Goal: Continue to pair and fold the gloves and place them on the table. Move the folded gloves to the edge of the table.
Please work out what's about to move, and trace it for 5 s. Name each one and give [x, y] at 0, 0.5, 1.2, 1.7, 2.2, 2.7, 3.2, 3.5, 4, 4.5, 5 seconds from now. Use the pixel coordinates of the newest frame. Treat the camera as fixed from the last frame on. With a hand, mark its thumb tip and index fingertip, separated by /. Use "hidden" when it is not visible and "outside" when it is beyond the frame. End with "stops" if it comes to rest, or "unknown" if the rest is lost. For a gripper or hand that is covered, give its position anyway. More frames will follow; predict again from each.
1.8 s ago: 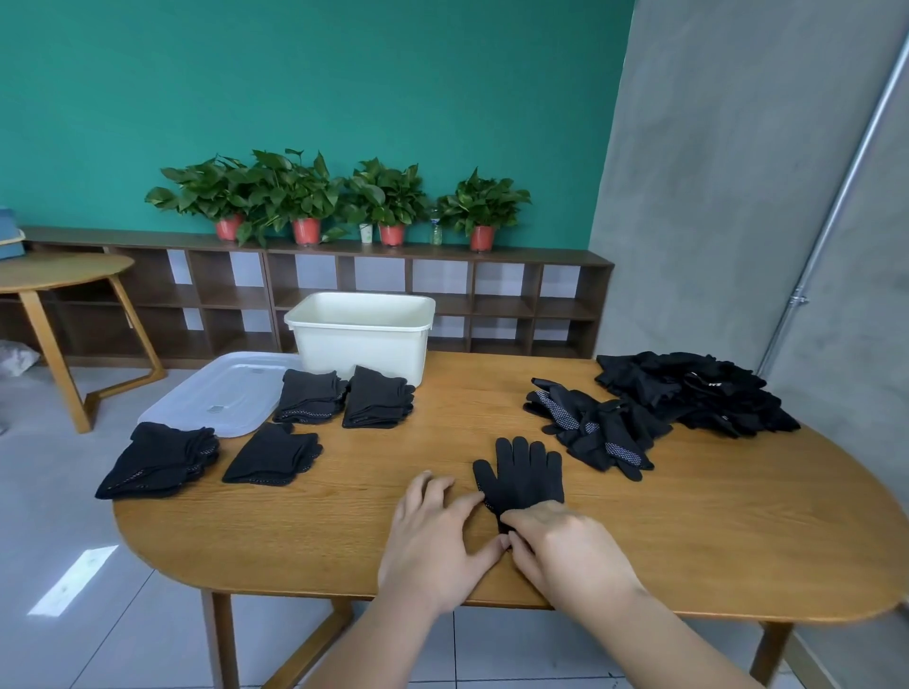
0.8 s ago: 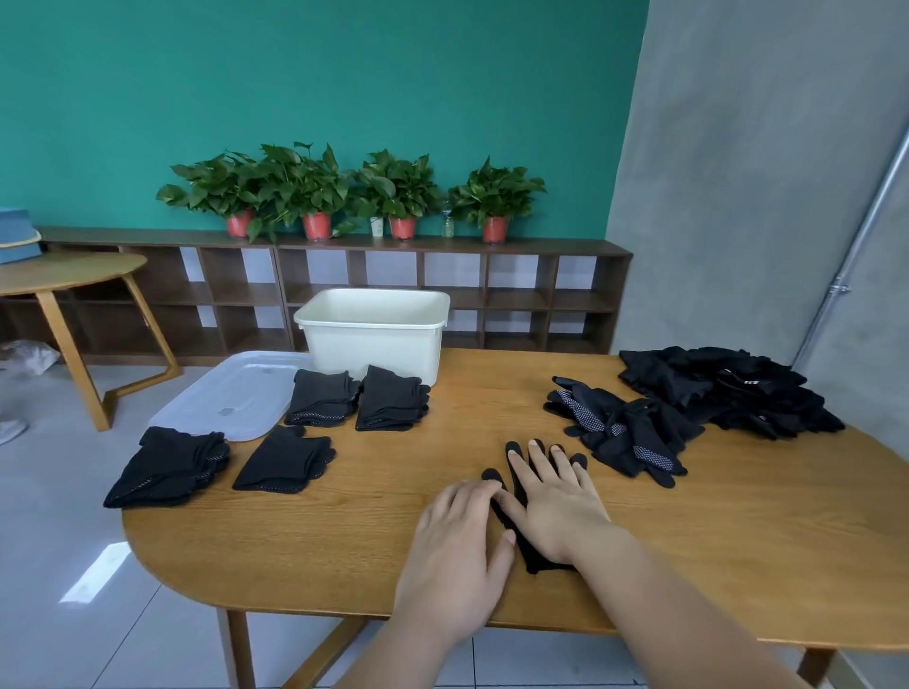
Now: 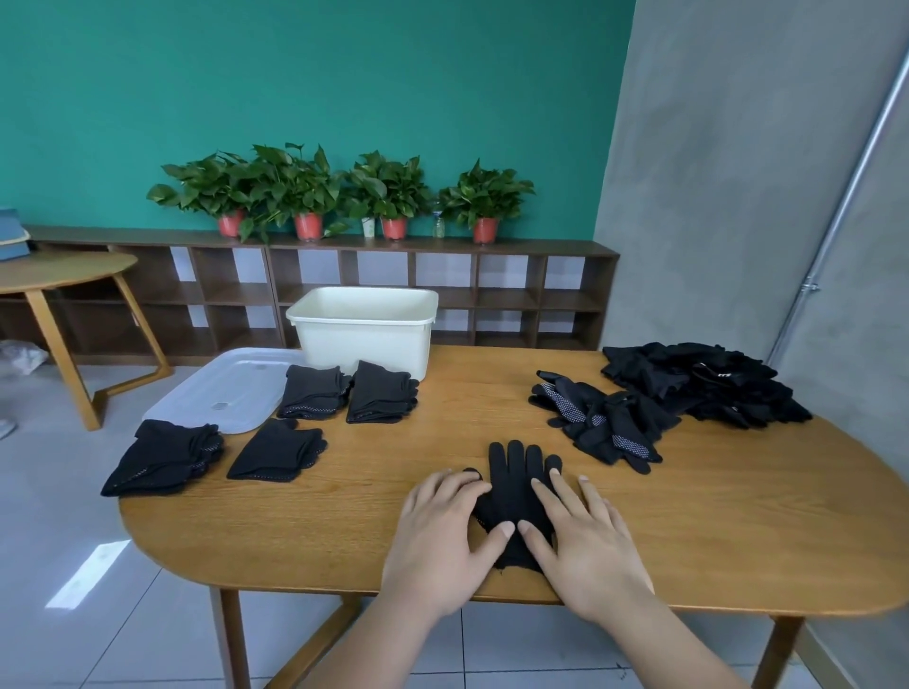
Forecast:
pair of black gloves: [514, 497] [517, 498] [517, 491] [515, 494] [534, 501] [538, 500] [528, 496] [529, 496] [513, 502] [423, 509] [329, 505]
left hand: [506, 518]/[491, 477] [518, 560]/[503, 531] [502, 534]/[501, 518] [489, 521]/[495, 507] [489, 523]/[491, 482] [498, 532]/[506, 496] [506, 542]/[505, 496] [517, 549]/[526, 503] [504, 534]/[510, 509] [408, 512]/[415, 510] [308, 510]/[315, 490]
right hand: [526, 517]/[539, 470] [537, 525]/[532, 510] [532, 543]/[529, 533] [531, 552]/[534, 517] [556, 509]/[561, 496] [561, 500]/[573, 480] [533, 499]/[543, 462] [551, 502]/[546, 479] [540, 514]/[531, 497] [455, 545]/[445, 513] [357, 535]/[346, 511]

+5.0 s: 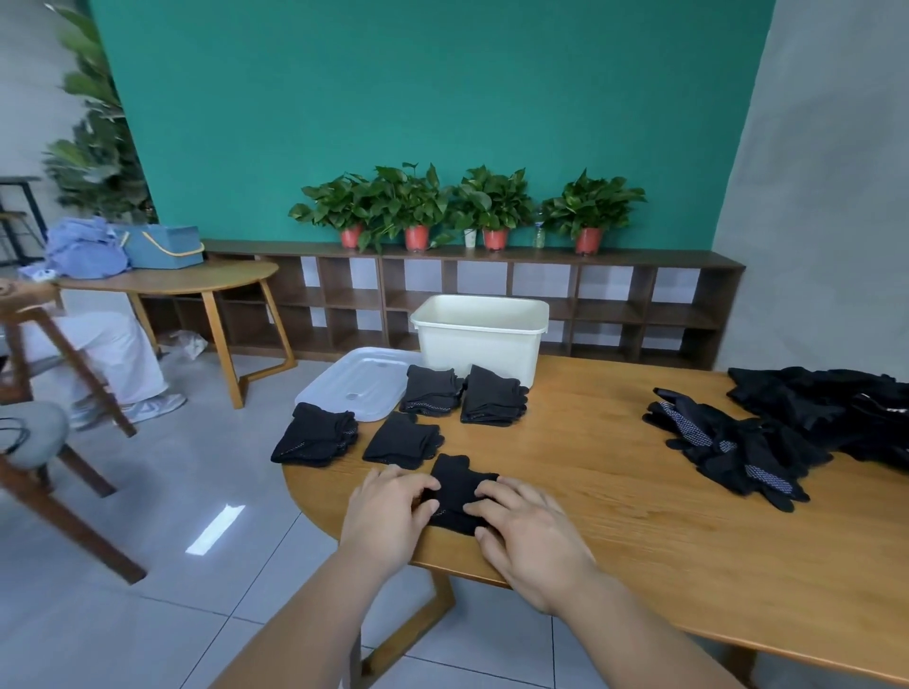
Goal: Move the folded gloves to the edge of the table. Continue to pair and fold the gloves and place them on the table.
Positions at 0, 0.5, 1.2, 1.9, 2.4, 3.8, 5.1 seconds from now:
pair of black gloves: [457, 493] [458, 490] [413, 429] [413, 429] [412, 428] stops
black glove with grip dots: [763, 473] [763, 473] [763, 473] [763, 473] [763, 473] [760, 466] [699, 498]
left hand: [433, 496]/[439, 479] [432, 484]/[437, 462] [391, 421]/[397, 399] [409, 437]/[393, 420] [438, 454]/[414, 416] [644, 520]/[615, 476] [644, 521]/[620, 482]
right hand: [480, 525]/[467, 502] [507, 489]/[494, 463] [507, 489]/[501, 470] [496, 491]/[495, 483] [495, 491]/[494, 485] [726, 509]/[731, 480] [714, 497]/[705, 475]

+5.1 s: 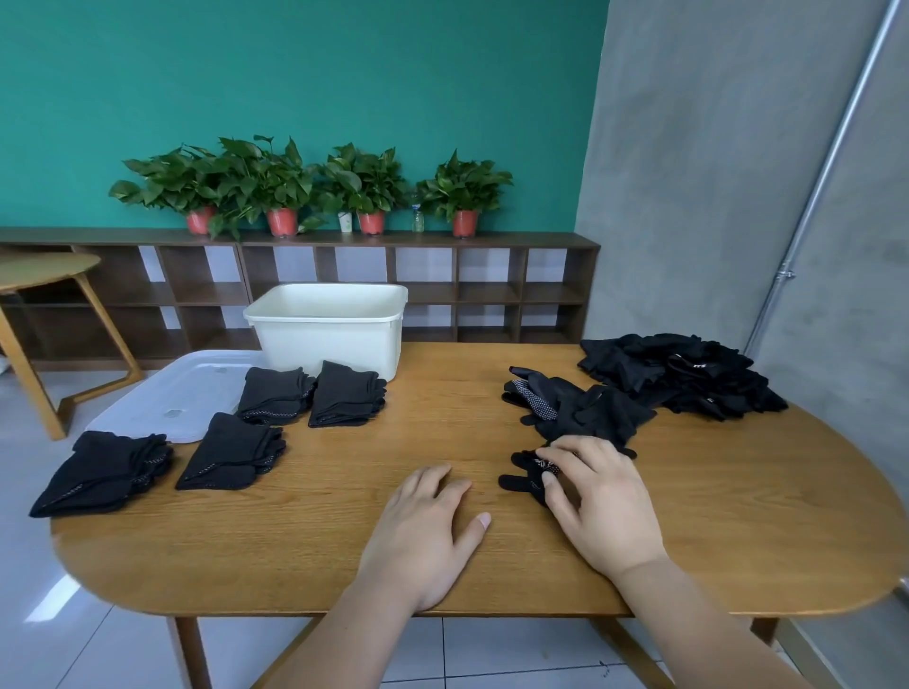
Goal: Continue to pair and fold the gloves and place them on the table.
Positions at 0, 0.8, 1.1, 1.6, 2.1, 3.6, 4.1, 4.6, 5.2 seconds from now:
black glove with grip dots: [544, 473] [518, 480] [509, 483] [504, 474] [520, 467] [505, 480] stops
black glove with grip dots: [585, 419] [585, 419] [585, 419] [585, 419] [585, 419] [585, 419] [581, 440] [583, 443] [507, 434]
left hand: [486, 510]/[469, 470] [474, 499]/[462, 471] [464, 487]/[452, 462] [460, 484]/[446, 455] [439, 470]/[433, 444] [479, 513]/[477, 477] [479, 513]/[475, 481] [449, 514]/[453, 476] [380, 506]/[374, 471]
right hand: [552, 472]/[546, 450] [566, 480]/[547, 468] [567, 489]/[541, 474] [548, 477]/[534, 456] [506, 390]/[532, 399] [538, 475]/[549, 454] [561, 493]/[571, 479] [571, 471]/[570, 465] [549, 359]/[550, 369]

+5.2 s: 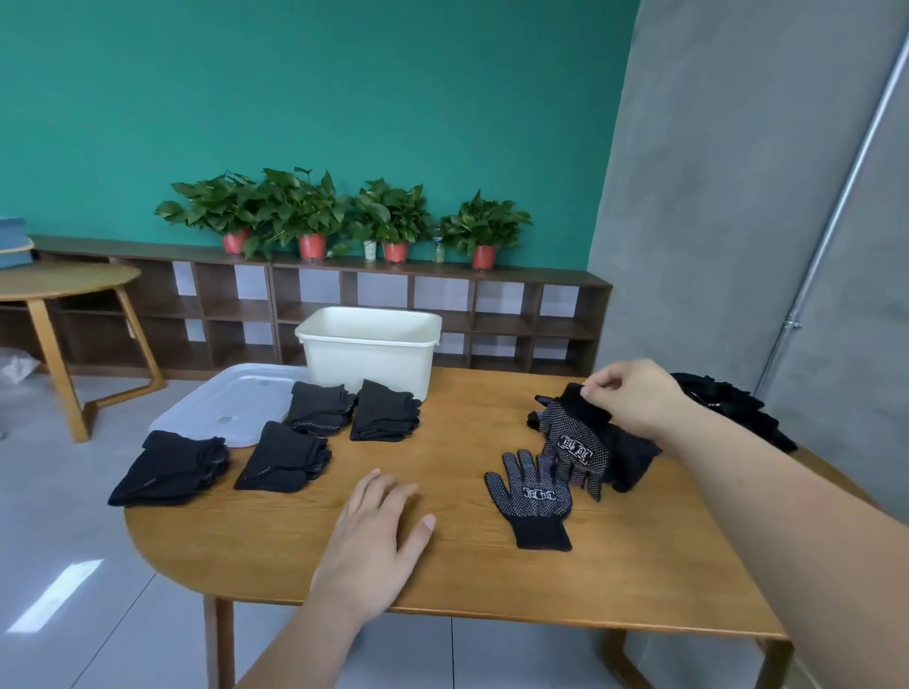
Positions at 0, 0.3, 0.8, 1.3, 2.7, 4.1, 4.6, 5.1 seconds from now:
black glove with grip dots: [535, 499] [535, 499] [528, 489] [525, 495] [532, 497] [538, 495] [530, 509] [563, 486]
black glove with grip dots: [575, 443] [438, 404] [383, 499] [407, 518] [453, 486] [490, 506] [491, 528] [538, 477]
left hand: [428, 512]/[418, 482] [406, 493]/[384, 449] [417, 507]/[418, 489] [437, 537]/[439, 495] [467, 517]/[465, 525] [481, 518]/[482, 495] [489, 514]/[470, 468] [499, 527]/[483, 476]
right hand: [583, 388]/[584, 397] [502, 359]/[497, 363] [515, 513]/[517, 505] [506, 523]/[505, 489] [523, 526]/[525, 530] [519, 529]/[527, 532] [528, 498]/[528, 492] [566, 406]/[553, 396]

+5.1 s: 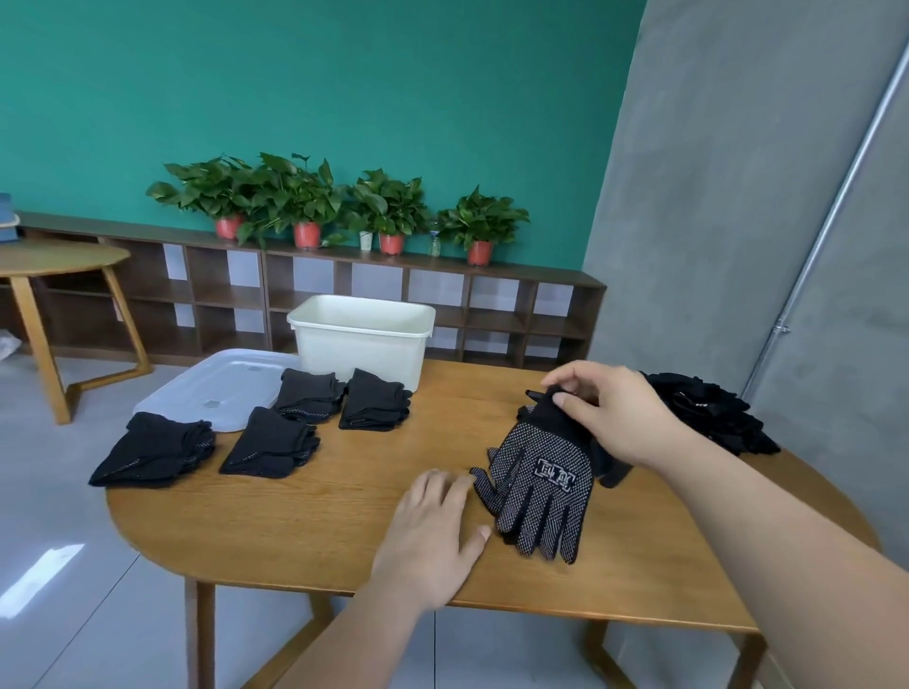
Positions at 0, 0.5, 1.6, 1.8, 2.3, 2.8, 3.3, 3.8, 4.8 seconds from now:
black glove with grip dots: [551, 479] [514, 476] [518, 482] [511, 483] [505, 485] [497, 492] [491, 495] [500, 505] [502, 496]
black glove with grip dots: [528, 462] [511, 479] [515, 485] [509, 485] [504, 486] [496, 494] [490, 496] [500, 507] [502, 498]
left hand: [486, 517]/[472, 467] [494, 527]/[494, 491] [496, 533]/[494, 502] [492, 528]/[487, 491] [501, 537]/[505, 507] [501, 540]/[502, 502] [475, 507]/[475, 464] [495, 521]/[475, 479] [496, 541]/[493, 514]
right hand: [557, 399]/[545, 389] [516, 505]/[499, 495] [517, 539]/[506, 522] [524, 518]/[521, 497] [512, 495]/[514, 465] [491, 466]/[504, 438] [473, 472]/[489, 440] [511, 499]/[523, 465] [522, 526]/[522, 503]

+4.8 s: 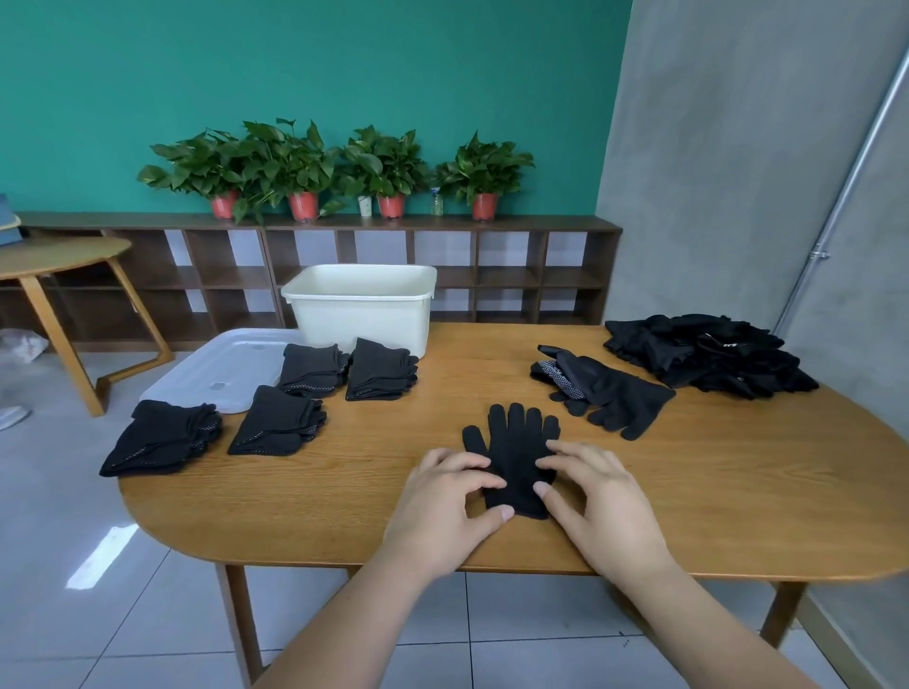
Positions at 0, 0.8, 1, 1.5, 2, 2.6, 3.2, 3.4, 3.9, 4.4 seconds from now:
black glove with grip dots: [516, 457] [516, 451] [514, 455] [538, 465] [545, 467] [532, 462] [517, 461] [510, 460] [475, 462] [361, 470]
black glove with grip dots: [516, 460] [516, 454] [514, 458] [538, 468] [545, 468] [532, 463] [517, 462] [510, 462] [475, 464] [361, 472]
left hand: [512, 504]/[507, 476] [503, 498]/[501, 463] [492, 487]/[495, 475] [494, 489]/[495, 448] [508, 507]/[516, 460] [515, 512]/[522, 461] [515, 507]/[523, 473] [511, 496]/[512, 468] [467, 469]/[462, 465] [347, 478]/[346, 470]
right hand: [538, 487]/[537, 463] [543, 495]/[539, 484] [528, 509]/[533, 472] [563, 460]/[564, 457] [564, 455]/[580, 452] [543, 456]/[555, 424] [540, 469]/[531, 456] [543, 476]/[525, 459] [495, 495]/[484, 466] [370, 498]/[364, 468]

